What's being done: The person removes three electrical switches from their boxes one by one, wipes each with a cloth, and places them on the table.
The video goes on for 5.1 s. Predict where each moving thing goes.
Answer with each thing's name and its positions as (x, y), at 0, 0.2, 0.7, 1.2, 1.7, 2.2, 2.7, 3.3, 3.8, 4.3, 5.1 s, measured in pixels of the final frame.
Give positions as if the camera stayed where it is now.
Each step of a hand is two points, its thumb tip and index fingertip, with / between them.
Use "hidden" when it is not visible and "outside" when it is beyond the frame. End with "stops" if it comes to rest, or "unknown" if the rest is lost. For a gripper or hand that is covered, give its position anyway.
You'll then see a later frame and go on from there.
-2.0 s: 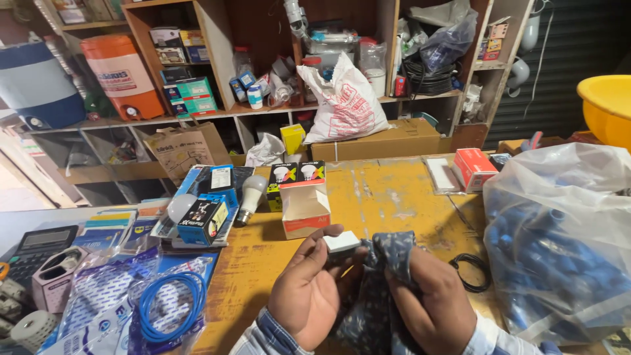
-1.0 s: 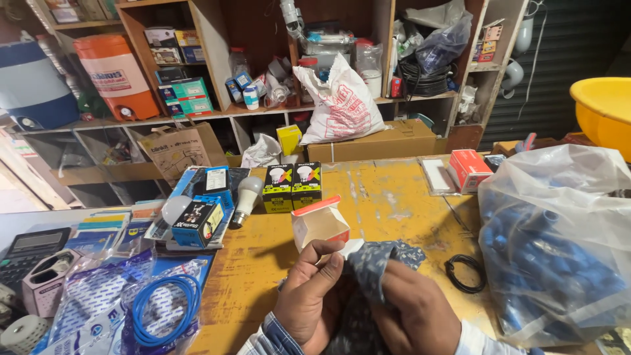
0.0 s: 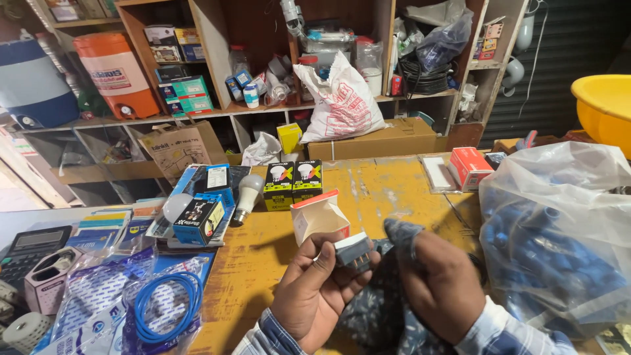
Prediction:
blue floral cloth: (389, 291) (382, 287) (376, 280) (379, 285) (376, 283) (372, 278) (367, 283) (404, 279) (423, 272) (429, 275) (399, 260)
grey and white electrical switch: (353, 251) (349, 243) (354, 244) (342, 243) (344, 249) (339, 278) (327, 268) (242, 206) (261, 236) (258, 248) (258, 248)
grey and white electrical switch: hidden hidden hidden hidden hidden hidden hidden (297, 288) (297, 288) (299, 282) (359, 265)
left hand: (328, 247)/(339, 239) (324, 241)/(340, 235) (329, 244)/(338, 242) (314, 236)/(337, 222) (328, 242)/(348, 236) (334, 241)/(355, 255) (317, 234)/(339, 248) (230, 202)/(239, 196) (260, 225)/(255, 221) (318, 297)/(296, 263) (366, 268)/(373, 258)
right hand: (405, 269)/(389, 246) (399, 281)/(385, 259) (386, 297)/(367, 270) (384, 288)/(380, 277) (384, 298)/(369, 273) (387, 305)/(369, 278) (386, 310)/(358, 291) (425, 241)/(441, 244) (448, 221)/(457, 219) (454, 217)/(449, 201) (366, 320)/(388, 252)

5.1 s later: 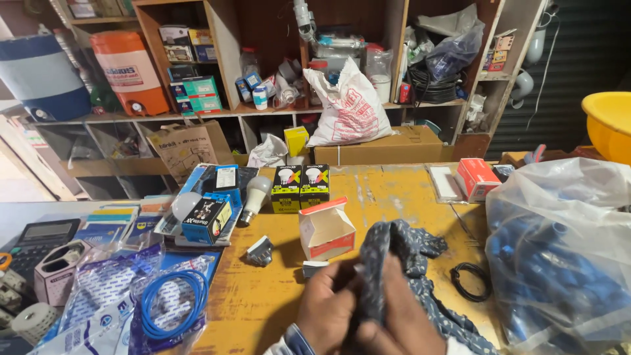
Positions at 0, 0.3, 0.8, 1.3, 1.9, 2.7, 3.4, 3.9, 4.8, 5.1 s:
blue floral cloth: (399, 266) (402, 263) (406, 240) (403, 245) (407, 276) (402, 259) (390, 256) (396, 251) (401, 265) (401, 264)
grey and white electrical switch: (359, 269) (368, 263) (392, 281) (371, 266) (380, 264) (374, 263) hidden hidden (373, 266) (369, 256)
left hand: (367, 273)/(373, 263) (368, 272)/(375, 262) (394, 296)/(394, 274) (383, 279)/(389, 274) (358, 264)/(373, 252) (376, 276)/(369, 253) (354, 279)/(359, 252) (355, 262)/(358, 250) (374, 279)/(372, 264) (367, 274)/(363, 242)
right hand: (365, 325)/(389, 258) (367, 326)/(381, 255) (395, 291)/(405, 234) (374, 319)/(402, 252) (444, 227)/(387, 237) (387, 276)/(383, 262) (357, 333)/(370, 263) (366, 324)/(372, 274) (390, 276)/(384, 262) (401, 266)/(392, 252)

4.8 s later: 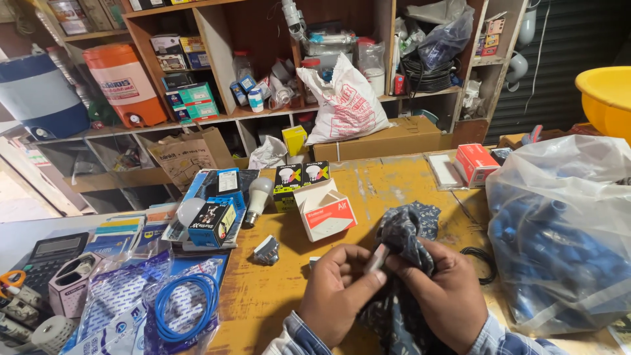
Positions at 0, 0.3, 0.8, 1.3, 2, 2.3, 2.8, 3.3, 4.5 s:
blue floral cloth: (404, 256) (404, 256) (389, 262) (400, 245) (402, 247) (405, 245) (429, 270) (410, 255) (449, 270)
grey and white electrical switch: (377, 259) (372, 250) (347, 246) (351, 252) (340, 238) (363, 259) (342, 240) (376, 269) (273, 276)
left hand: (378, 272)/(375, 258) (371, 267)/(365, 236) (349, 256)/(346, 233) (361, 282)/(362, 257) (347, 250)/(345, 233) (359, 263)/(357, 255) (324, 245)/(329, 229) (372, 279)/(375, 257) (341, 303)/(327, 267)
right hand: (393, 268)/(387, 255) (403, 258)/(395, 244) (401, 284)/(394, 255) (377, 307)/(386, 250) (381, 316)/(381, 255) (367, 320)/(382, 260) (444, 210)/(412, 213) (381, 323)/(375, 254) (449, 204)/(420, 209)

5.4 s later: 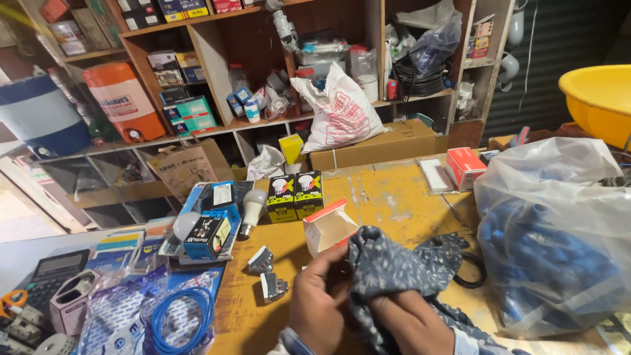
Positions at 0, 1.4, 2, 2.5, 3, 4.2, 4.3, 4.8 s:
blue floral cloth: (394, 271) (400, 276) (390, 280) (401, 275) (410, 270) (410, 276) (408, 283) (408, 281)
grey and white electrical switch: hidden (337, 257) (341, 264) (344, 260) (340, 251) (350, 259) stops
left hand: (358, 287)/(361, 250) (348, 271)/(338, 238) (350, 273)/(344, 245) (339, 268)/(343, 244) (314, 250)/(337, 241) (339, 266)/(344, 244) (341, 267)/(346, 246) (345, 270)/(348, 248)
right hand: (382, 306)/(368, 278) (395, 301)/(378, 265) (382, 324)/(366, 271) (393, 296)/(380, 263) (416, 256)/(400, 246) (392, 301)/(385, 264) (392, 308)/(384, 266) (394, 298)/(382, 263)

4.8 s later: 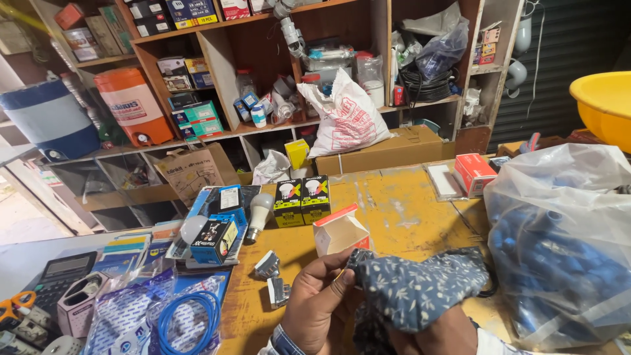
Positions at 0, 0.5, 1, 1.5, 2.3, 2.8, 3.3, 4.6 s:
blue floral cloth: (414, 286) (417, 279) (418, 284) (420, 277) (408, 276) (410, 280) (428, 276) (421, 280)
grey and white electrical switch: (355, 261) (365, 265) (357, 266) (363, 272) (360, 284) (371, 288) (262, 242) (268, 255)
grey and white electrical switch: hidden hidden hidden (328, 286) (328, 286) (328, 286) (328, 286) (347, 268)
left hand: (351, 274)/(354, 252) (362, 282)/(361, 255) (359, 279)/(357, 253) (369, 292)/(350, 236) (360, 307)/(363, 248) (383, 308)/(361, 248) (275, 244)/(262, 228) (356, 282)/(345, 261)
right hand: (400, 303)/(388, 268) (400, 300)/(387, 268) (399, 310)/(386, 273) (407, 293)/(391, 265) (403, 314)/(374, 275) (400, 307)/(370, 277) (418, 267)/(395, 242) (405, 294)/(389, 261)

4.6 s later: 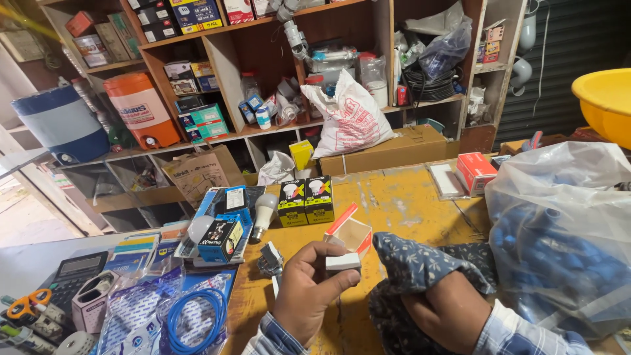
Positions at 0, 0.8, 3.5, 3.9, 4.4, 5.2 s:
blue floral cloth: (419, 276) (414, 287) (402, 309) (395, 300) (401, 300) (402, 303)
grey and white electrical switch: (343, 263) (361, 267) (319, 280) (327, 276) stops
left hand: (355, 278)/(345, 258) (361, 276)/(359, 263) (320, 253)/(346, 256) (322, 248)/(349, 253) (322, 244)/(352, 251) (319, 242)/(349, 251)
right hand: (404, 290)/(388, 258) (386, 328)/(367, 282) outside/(382, 354) (371, 333)/(353, 296) (382, 339)/(361, 299) (388, 351)/(372, 308)

